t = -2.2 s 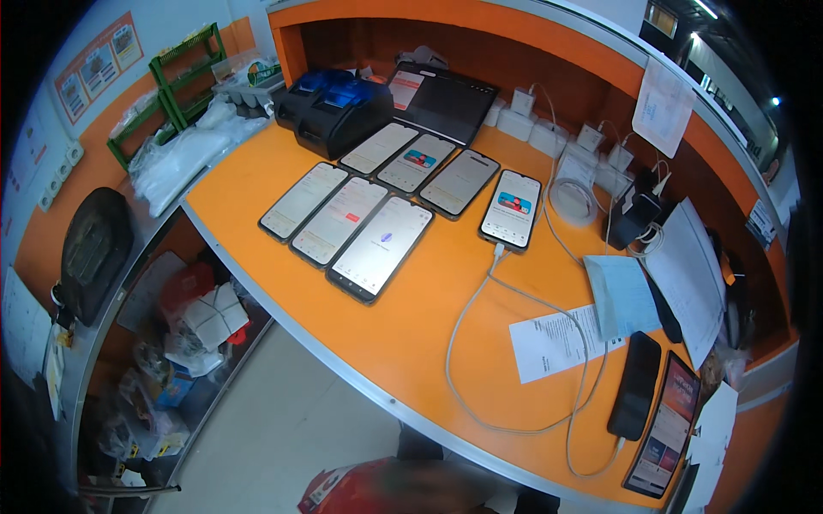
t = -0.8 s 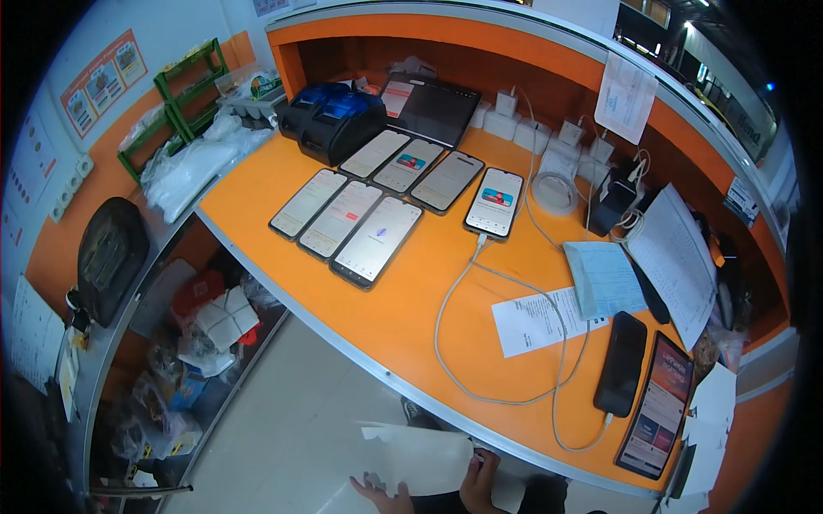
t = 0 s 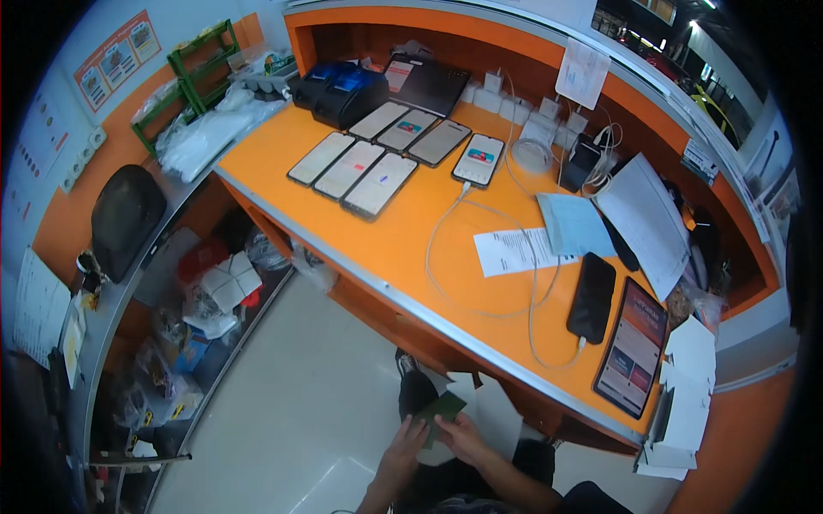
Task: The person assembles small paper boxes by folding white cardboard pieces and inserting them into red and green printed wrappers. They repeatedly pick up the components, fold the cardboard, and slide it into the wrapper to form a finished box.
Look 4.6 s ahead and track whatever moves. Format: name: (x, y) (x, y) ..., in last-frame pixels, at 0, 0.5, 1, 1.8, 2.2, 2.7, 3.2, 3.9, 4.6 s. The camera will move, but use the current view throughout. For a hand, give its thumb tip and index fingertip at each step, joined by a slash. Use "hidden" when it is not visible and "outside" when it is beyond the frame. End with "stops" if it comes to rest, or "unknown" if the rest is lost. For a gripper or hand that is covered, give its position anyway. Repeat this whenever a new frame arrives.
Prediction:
red and green paper box: (460, 414) (406, 419) (266, 337) (183, 180) (222, 202) (224, 206) (213, 214) stops
left hand: (413, 453)/(427, 431) (379, 472)/(387, 447) (225, 382)/(217, 341) (136, 173)/(146, 167) (167, 187)/(184, 181) (180, 190)/(188, 184) stops
right hand: (436, 421)/(432, 417) (395, 435)/(382, 432) (229, 377)/(223, 379) (383, 186)/(406, 173) (379, 199)/(397, 186) (376, 198)/(399, 190) (392, 200)/(414, 188) (391, 211)/(415, 195) (370, 186)/(392, 166)

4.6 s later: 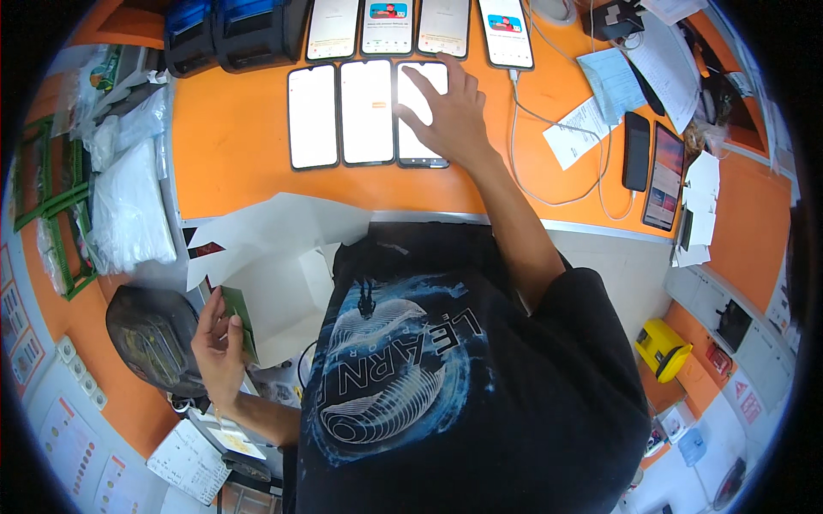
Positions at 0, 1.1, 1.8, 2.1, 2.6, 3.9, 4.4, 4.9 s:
red and green paper box: (273, 283) (526, 325) (585, 294) (590, 298) (611, 294) (587, 283) hidden hidden
left hand: (235, 317)/(217, 290) (507, 367)/(492, 349) (569, 309)/(571, 294) (575, 310)/(580, 302) (597, 301)/(597, 296) (559, 273)/(566, 265) (542, 276)/(531, 274) (623, 281)/(623, 270)
right hand: (402, 110)/(412, 72) (597, 332)/(608, 304) (590, 291)/(585, 286) (591, 303)/(592, 296) (601, 303)/(599, 292) (613, 278)/(608, 259) (577, 208)/(575, 193) (694, 257)/(700, 250)

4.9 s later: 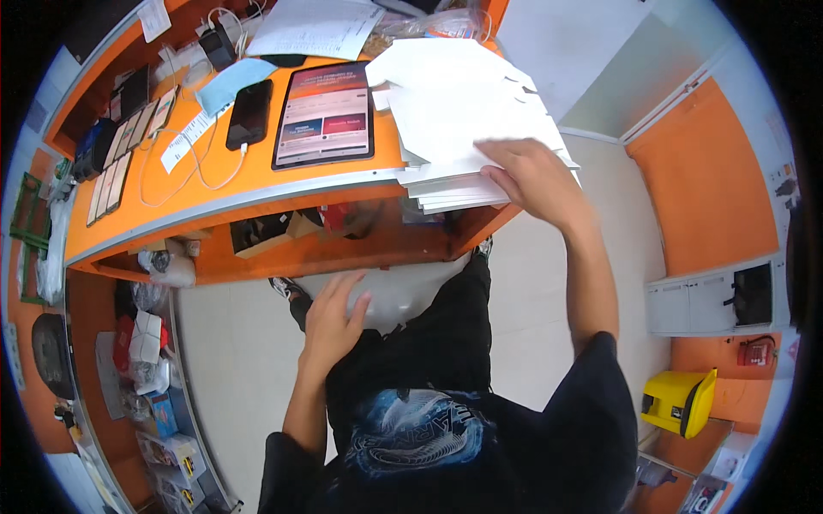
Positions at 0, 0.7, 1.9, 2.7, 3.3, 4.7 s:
red and green paper box: (463, 109) (484, 33) (328, 332) (322, 321) (329, 312) (309, 348)
left hand: (363, 299)/(357, 280) (407, 196)/(412, 180) (297, 367)/(299, 357) (332, 332)/(331, 322) (304, 331)/(304, 312) (355, 331)/(334, 311)
right hand: (491, 167)/(481, 142) (545, 31)/(543, 27) (367, 343)/(373, 334) (399, 340)/(374, 314) (381, 340)/(351, 334) (339, 329)/(322, 323)

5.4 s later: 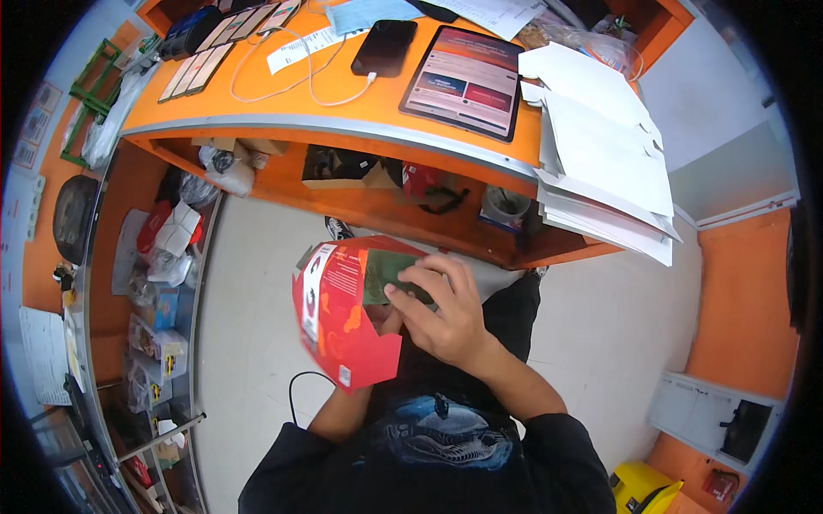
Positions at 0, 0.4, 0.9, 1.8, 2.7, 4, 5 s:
red and green paper box: (358, 306) (400, 258) (480, 285) (480, 306) (470, 311) hidden hidden
red and green paper box: (602, 131) (602, 131) (602, 131) (602, 131) (602, 131) (602, 131) (632, 52)
left hand: (403, 311)/(384, 266) (394, 313)/(376, 277) (401, 301)/(418, 267) (429, 337)/(443, 311) (438, 335)/(447, 299) (357, 190)/(369, 191) (439, 180)/(461, 165)
right hand: (404, 311)/(396, 289) (455, 269)/(460, 255) (466, 320)/(466, 316) (453, 321)/(452, 304) (473, 326)/(488, 301) (566, 280)/(571, 269) (671, 156)/(666, 141)

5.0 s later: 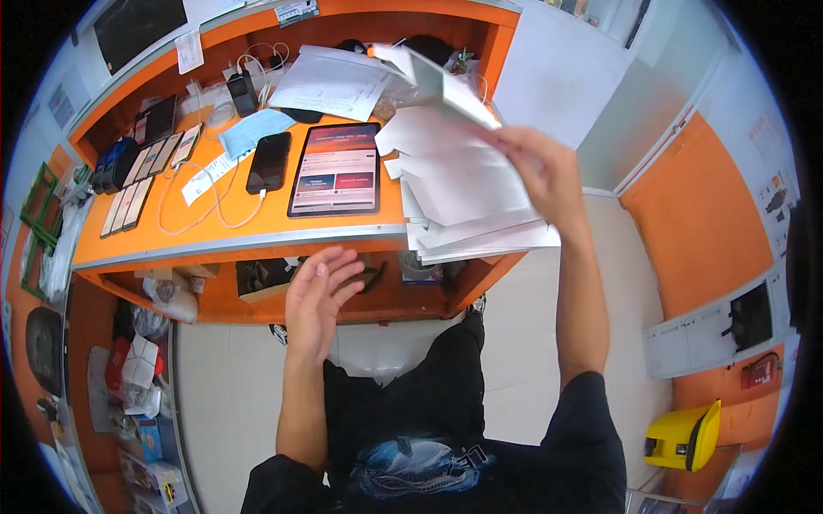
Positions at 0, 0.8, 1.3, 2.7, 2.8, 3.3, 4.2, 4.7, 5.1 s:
red and green paper box: (444, 90) (359, 326) (367, 338) (320, 353) (310, 352) (338, 366) (307, 392) (301, 387) (371, 324)
left hand: (320, 265)/(337, 247) (327, 383)/(340, 372) (347, 385)/(332, 369) (325, 360)/(335, 353) (328, 364)/(339, 359) (373, 380)/(374, 372) (357, 380)/(342, 356) (349, 383)/(330, 353) (353, 379)/(315, 360)
right hand: (502, 157)/(493, 148) (433, 365)/(418, 367) (397, 391)/(411, 385) (371, 381)/(350, 362) (370, 383)/(354, 362) (383, 392)/(377, 365) (345, 376)/(335, 364) (357, 378)/(343, 361) (413, 325)/(418, 317)

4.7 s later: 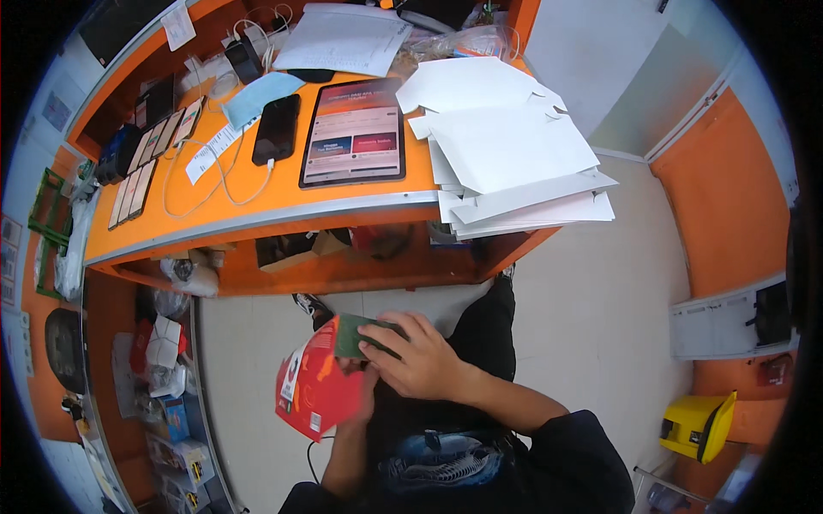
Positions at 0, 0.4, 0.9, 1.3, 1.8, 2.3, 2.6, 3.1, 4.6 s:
red and green paper box: (324, 373) (398, 300) (411, 300) (439, 313) (439, 331) (427, 337) (419, 341) (420, 343) (335, 368)
left hand: (375, 367)/(355, 334) (379, 360)/(339, 341) (355, 343)/(350, 321) (384, 372)/(398, 352) (401, 370)/(404, 348) (406, 358)/(397, 327) (405, 366)/(398, 337) (399, 368)/(396, 341) (303, 394)/(299, 379)
right hand: (384, 364)/(369, 347) (445, 302)/(451, 293) (448, 344)/(449, 337) (427, 316)/(419, 301) (424, 348)/(419, 334) (427, 363)/(414, 353) (424, 362)/(417, 342) (423, 347)/(426, 319) (321, 388)/(304, 375)

